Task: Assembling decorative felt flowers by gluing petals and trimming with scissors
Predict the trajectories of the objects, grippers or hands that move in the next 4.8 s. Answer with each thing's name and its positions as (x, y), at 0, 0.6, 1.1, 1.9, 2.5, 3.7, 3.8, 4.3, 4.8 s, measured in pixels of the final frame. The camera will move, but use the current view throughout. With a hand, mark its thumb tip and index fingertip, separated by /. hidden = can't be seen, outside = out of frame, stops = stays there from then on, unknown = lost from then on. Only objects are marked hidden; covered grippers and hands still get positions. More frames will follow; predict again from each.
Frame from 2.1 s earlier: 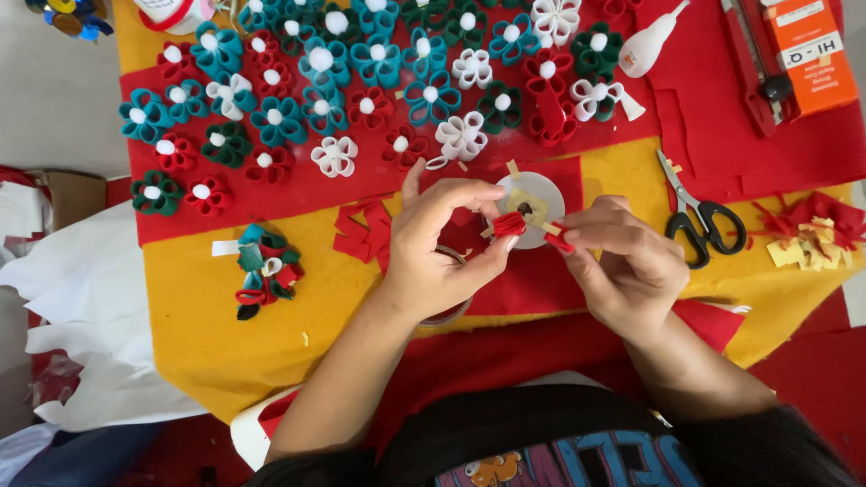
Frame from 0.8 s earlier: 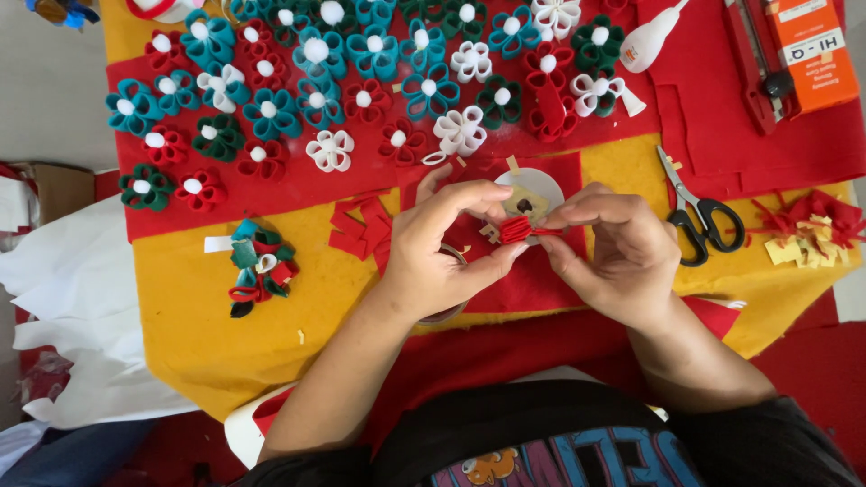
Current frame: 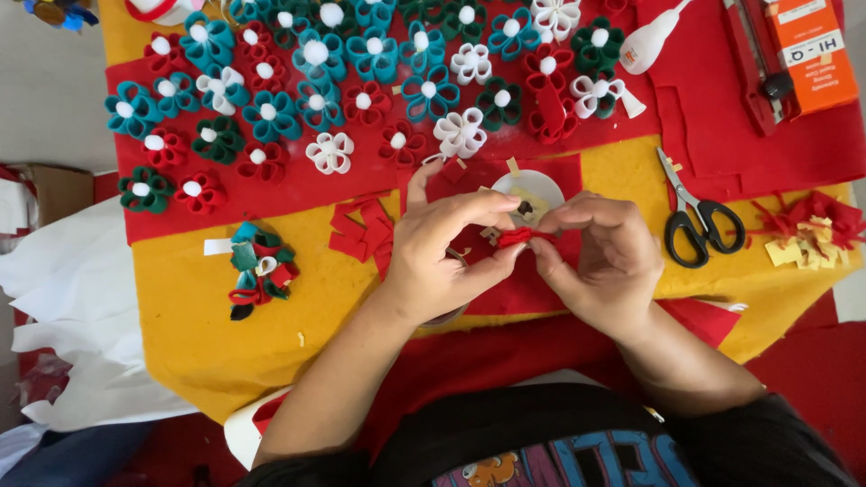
red felt flower of folded petals: (516, 237) (532, 230) (523, 216) (530, 239) (537, 250) (529, 216) stops
left hand: (521, 240)/(517, 203) (535, 248)/(516, 204) (518, 226)/(505, 198) (530, 254)/(522, 235) (534, 252)/(536, 226) (519, 231)/(502, 204) (533, 248)/(505, 228) (487, 187)/(474, 181) (472, 181)/(466, 182)
right hand: (527, 248)/(561, 217) (540, 222)/(559, 213) (535, 232)/(538, 221) (543, 263)/(567, 234) (541, 250)/(541, 241) (539, 231)/(542, 202) (538, 229)/(543, 202) (566, 223)/(576, 194) (719, 237)/(749, 223)

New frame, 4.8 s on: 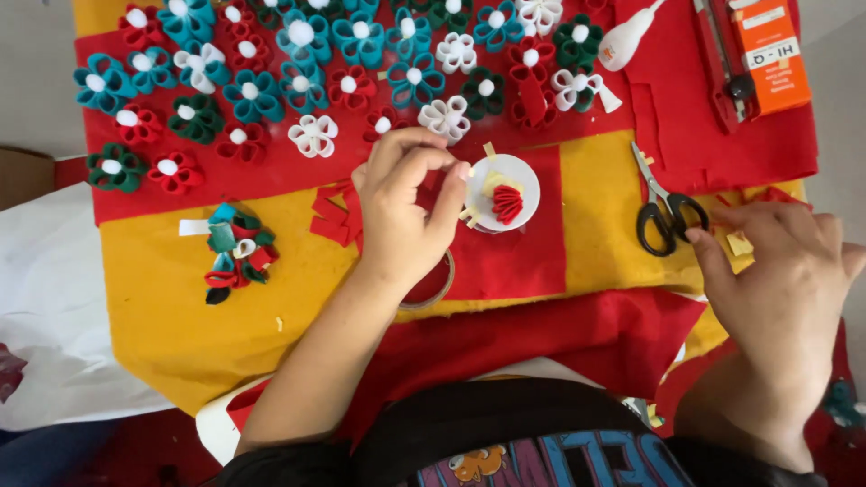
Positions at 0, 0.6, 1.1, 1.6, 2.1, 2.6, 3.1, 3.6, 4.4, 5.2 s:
black-handled scissors: (659, 199) (711, 188) (686, 292) (625, 332) (638, 344) (653, 348) (647, 344) (636, 284) (680, 205) (654, 196)
small strip of yellow tape: hidden (529, 228) (600, 315) (614, 297) (623, 309) (630, 309) (631, 308) (605, 295) (581, 266) (580, 272)
left hand: (462, 167)/(456, 169) (501, 297)/(524, 235) (597, 375)/(597, 323) (601, 388)/(599, 297) (610, 398)/(610, 310) (617, 399)/(622, 316) (617, 398)/(622, 313) (602, 376)/(602, 298) (560, 337)/(574, 269) (581, 332)/(578, 272)
right hand: (693, 230)/(720, 218) (699, 229)/(720, 209) (616, 329)/(662, 267) (622, 390)/(583, 304) (653, 409)/(573, 310) (674, 419)/(596, 341) (665, 413)/(599, 347) (600, 327)/(645, 311) (690, 236)/(698, 219) (581, 300)/(579, 265)

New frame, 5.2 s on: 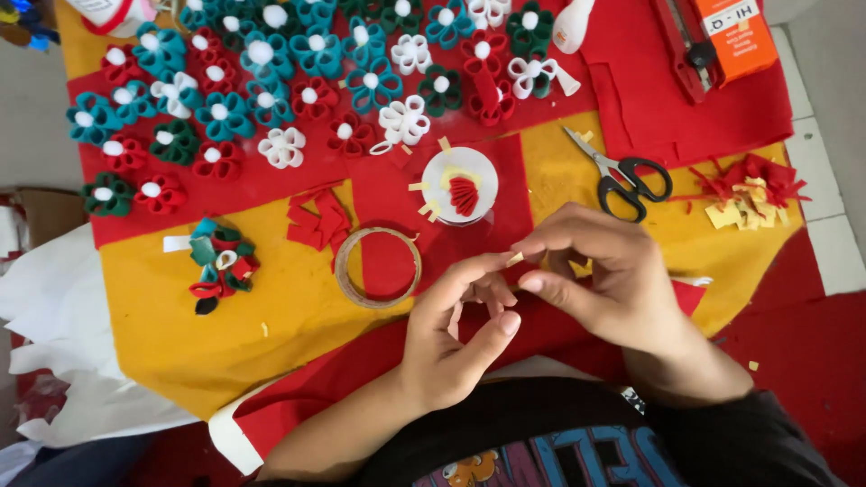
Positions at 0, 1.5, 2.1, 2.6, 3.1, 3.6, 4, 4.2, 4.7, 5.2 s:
small strip of yellow tape: (516, 258) (503, 182) (471, 156) hidden hidden hidden hidden hidden hidden hidden
left hand: (513, 316)/(514, 258) (462, 214)/(444, 141) (449, 228)/(420, 135) (448, 221)/(432, 162) (445, 213)/(424, 151) (445, 214)/(426, 154) (442, 201)/(444, 170) (445, 200)/(445, 176) (448, 199)/(445, 182) (444, 196)/(447, 191)
right hand: (522, 286)/(519, 252) (506, 200)/(512, 186) (488, 200)/(476, 158) (482, 210)/(509, 153) (479, 208)/(509, 152) (494, 208)/(500, 195) (473, 199)/(477, 196) (472, 195)/(477, 197) (472, 193)/(478, 194) (466, 187)/(478, 191)

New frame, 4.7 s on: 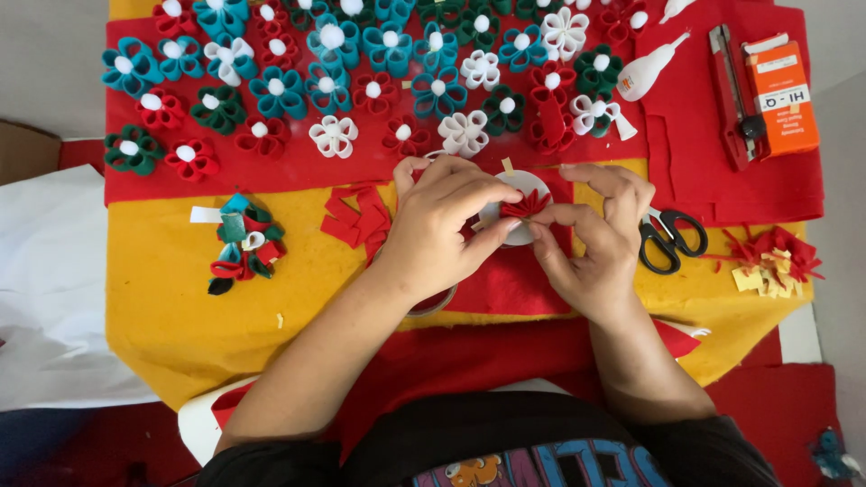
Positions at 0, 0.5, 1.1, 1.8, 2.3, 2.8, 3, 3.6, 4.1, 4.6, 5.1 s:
left hand: (512, 219)/(517, 202) (513, 215)/(523, 211) (510, 209)/(518, 206) (521, 216)/(520, 213) (520, 213)/(520, 213) (525, 216)/(521, 218) (527, 218)/(523, 220) (519, 215)/(520, 220) (522, 224)/(519, 216) (511, 221)/(512, 220) (516, 231)/(521, 219)
right hand: (534, 216)/(540, 219) (529, 209)/(541, 215) (535, 225)/(545, 230) (533, 218)/(539, 223) (530, 223)/(540, 226) (532, 220)/(540, 226) (531, 222)/(541, 226) (529, 223)/(539, 225) (525, 226)/(535, 223) (525, 228)/(533, 224) (544, 231)/(540, 209)

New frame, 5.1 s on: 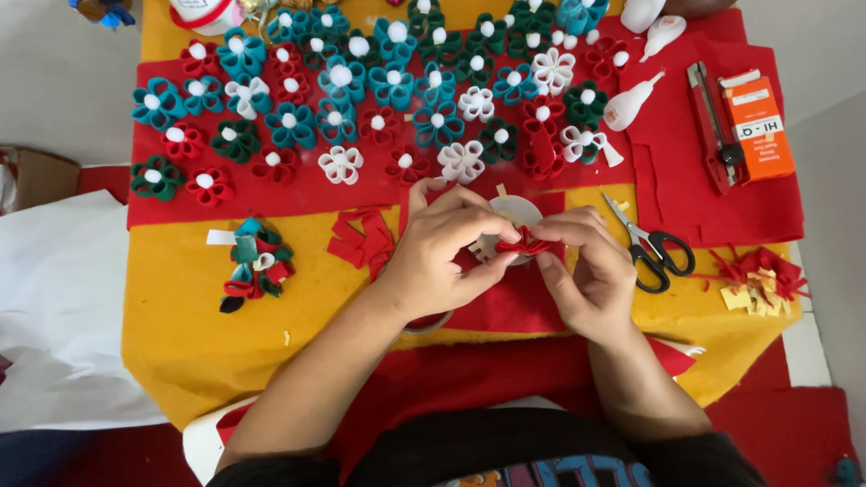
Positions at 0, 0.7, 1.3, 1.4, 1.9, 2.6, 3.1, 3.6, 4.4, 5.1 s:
right hand: (538, 251)/(533, 231) (543, 252)/(552, 253) (529, 251)/(536, 249) (529, 249)/(536, 251) (528, 252)/(534, 254) (524, 254)/(538, 252) (519, 258)/(545, 260) (526, 256)/(555, 237) (525, 256)/(545, 234) (527, 259)/(563, 231)

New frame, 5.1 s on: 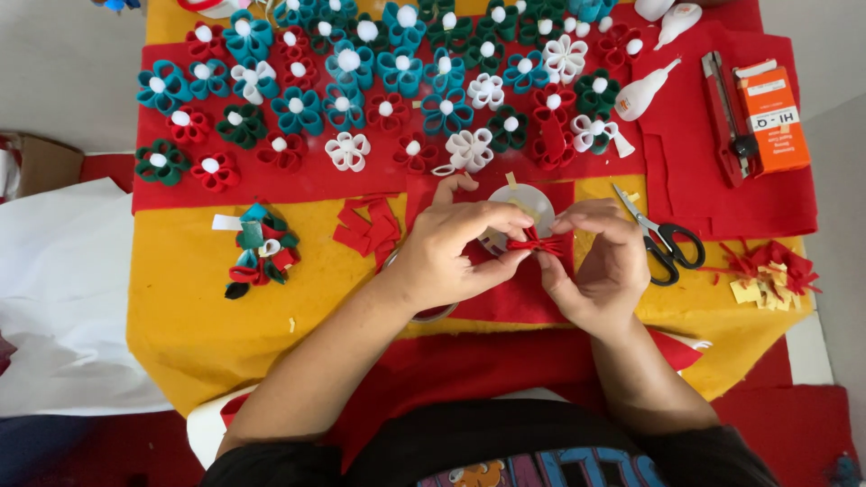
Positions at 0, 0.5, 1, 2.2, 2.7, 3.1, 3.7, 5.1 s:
red felt flower of folded petals: (537, 243) (528, 230) (530, 227) (524, 223) (526, 225) stops
left hand: (524, 248)/(531, 223) (519, 243)/(520, 202) (499, 232)/(494, 231) (510, 246)/(508, 239) (498, 233)/(495, 225) (504, 238)/(504, 229) (514, 248)/(498, 231) (519, 244)/(502, 235)
right hand: (536, 249)/(573, 221) (536, 253)/(552, 205) (539, 246)/(557, 245) (528, 245)/(539, 240) (548, 230)/(561, 216) (523, 242)/(545, 227) (525, 243)/(540, 231) (537, 235)/(549, 243)

